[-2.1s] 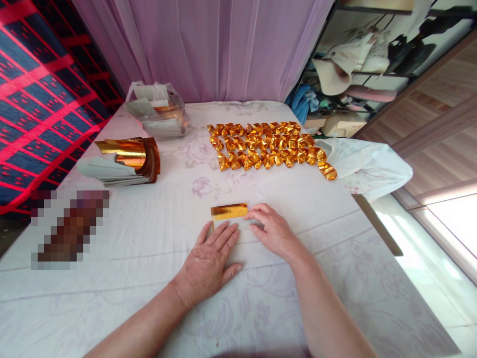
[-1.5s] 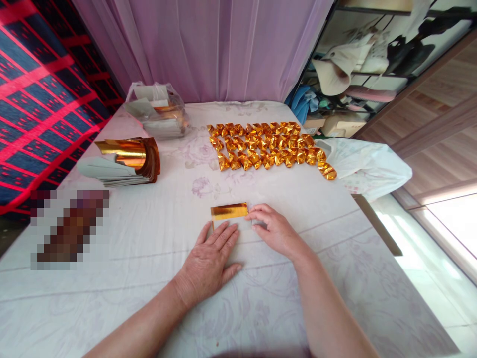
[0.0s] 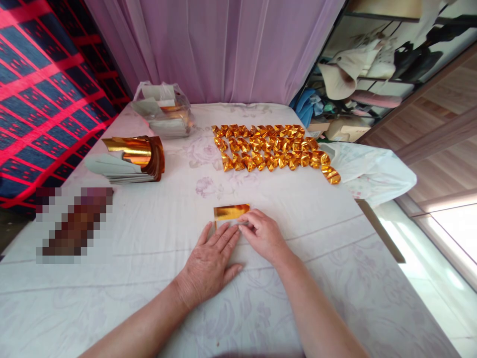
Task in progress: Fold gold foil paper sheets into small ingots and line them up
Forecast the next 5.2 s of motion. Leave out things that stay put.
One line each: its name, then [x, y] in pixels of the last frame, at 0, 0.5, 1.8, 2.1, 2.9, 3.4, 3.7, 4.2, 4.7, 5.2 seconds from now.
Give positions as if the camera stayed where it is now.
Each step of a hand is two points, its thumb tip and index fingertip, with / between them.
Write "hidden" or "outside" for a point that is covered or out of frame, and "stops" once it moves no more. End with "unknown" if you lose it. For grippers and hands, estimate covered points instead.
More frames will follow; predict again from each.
left hand: [242, 265]/[242, 232] [241, 265]/[240, 233] [224, 251]/[225, 235] [218, 248]/[221, 236] [223, 250]/[227, 236] [223, 249]/[227, 236] [223, 248]/[227, 236] [222, 249]/[227, 236] [228, 252]/[232, 233] [228, 252]/[230, 235]
right hand: [242, 225]/[237, 224] [241, 225]/[235, 225] [242, 226]/[236, 225] [241, 226]/[236, 225] [237, 229]/[237, 227] [246, 228]/[250, 229] [252, 227]/[255, 228] [262, 221]/[260, 223] [244, 226]/[241, 227] [244, 227]/[241, 228]

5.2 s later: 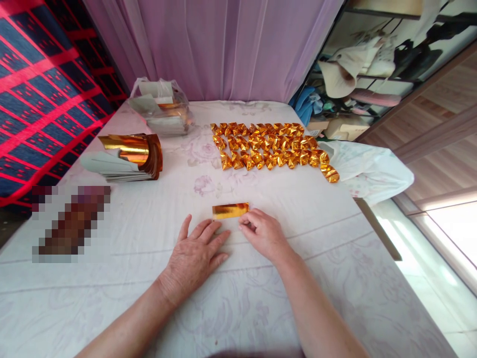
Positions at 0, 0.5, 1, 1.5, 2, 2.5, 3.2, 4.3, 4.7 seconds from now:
left hand: [226, 251]/[228, 234] [213, 245]/[215, 238] [226, 253]/[228, 233] [218, 245]/[222, 235] [211, 236]/[214, 216] [210, 234]/[216, 220] [208, 235]/[216, 222] [205, 232]/[211, 213] [207, 233]/[206, 211]
right hand: [242, 226]/[240, 226] [243, 227]/[240, 227] [234, 227]/[239, 226] [244, 228]/[247, 228] [251, 228]/[248, 217] [253, 229]/[249, 219] [253, 225]/[251, 226] [254, 221]/[252, 221] [251, 222]/[249, 222]

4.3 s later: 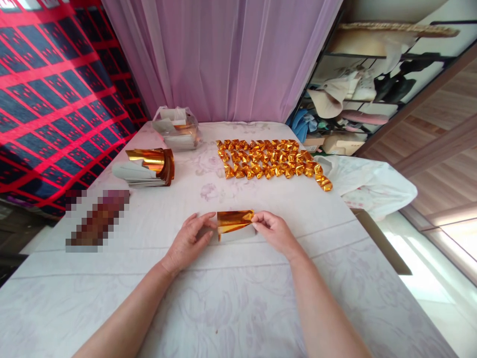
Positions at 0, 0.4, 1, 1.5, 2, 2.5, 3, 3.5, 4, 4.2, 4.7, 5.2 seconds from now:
gold foil paper sheet: [236, 226] [230, 227] [228, 229] [225, 230] [223, 226] [222, 224] [222, 225] [221, 224] [219, 218] [218, 224] [223, 227] [229, 228]
left hand: [209, 232]/[215, 215] [211, 232]/[211, 212] [214, 236]/[216, 236] [213, 235]/[217, 231] [211, 233]/[214, 224] [207, 229]/[208, 217] [208, 229]/[207, 223] [211, 231]/[211, 228] [212, 235]/[222, 228] [206, 231]/[213, 223] [207, 233]/[204, 214] [212, 238]/[213, 215]
right hand: [253, 223]/[252, 224] [251, 223]/[249, 224] [248, 222]/[246, 223] [246, 224]/[242, 224] [244, 227]/[238, 218] [240, 231]/[234, 229] [235, 231]/[229, 228] [225, 238]/[220, 225] [226, 236]/[224, 240] [232, 231]/[233, 245] [237, 228]/[238, 240] [246, 224]/[244, 221]

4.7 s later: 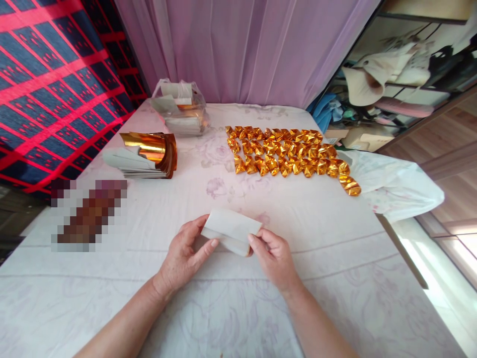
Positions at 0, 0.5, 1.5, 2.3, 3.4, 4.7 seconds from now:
left hand: [214, 239]/[210, 216] [219, 246]/[221, 219] [234, 270]/[237, 237] [231, 268]/[237, 241] [231, 266]/[237, 240] [233, 262]/[232, 229]
right hand: [249, 236]/[250, 250] [258, 230]/[255, 224] [257, 226]/[255, 216] [248, 236]/[240, 234] [243, 240]/[236, 237] [236, 243]/[232, 224]

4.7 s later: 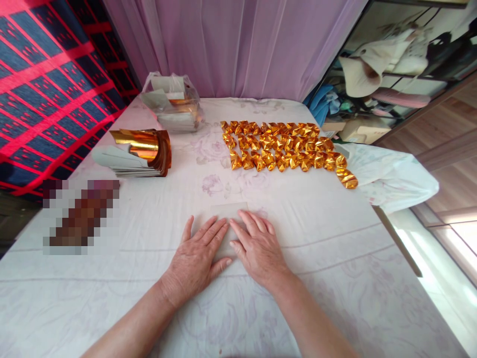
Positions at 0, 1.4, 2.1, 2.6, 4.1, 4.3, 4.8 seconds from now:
left hand: [231, 258]/[229, 226] [237, 255]/[235, 224] [233, 252]/[228, 225] [217, 243]/[216, 228] [218, 246]/[217, 227] [220, 245]/[220, 229] [227, 251]/[228, 233]
right hand: [233, 239]/[229, 221] [235, 247]/[235, 221] [237, 246]/[239, 220] [238, 247]/[239, 220] [242, 245]/[245, 219] [241, 245]/[245, 219] [249, 238]/[248, 221]

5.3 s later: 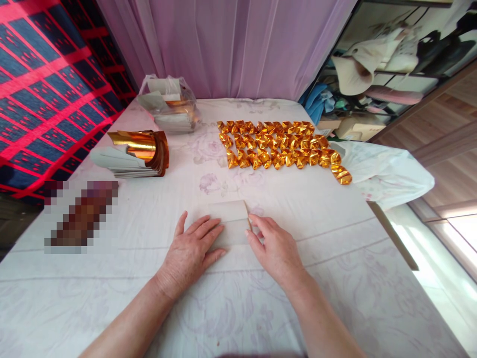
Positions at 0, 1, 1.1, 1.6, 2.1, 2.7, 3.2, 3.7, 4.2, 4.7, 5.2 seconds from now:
left hand: [225, 248]/[224, 228] [224, 244]/[223, 225] [224, 244]/[223, 225] [221, 243]/[224, 225] [223, 242]/[225, 226] [220, 239]/[222, 232] [216, 232]/[215, 234] [214, 228]/[213, 228] [212, 225]/[211, 229] [210, 226]/[207, 223] [214, 229]/[217, 217]
right hand: [250, 231]/[247, 218] [254, 232]/[244, 220] [256, 234]/[242, 221] [255, 246]/[238, 228] [252, 244]/[238, 228] [250, 233]/[241, 232] [250, 230]/[246, 235] [247, 227]/[247, 234] stops

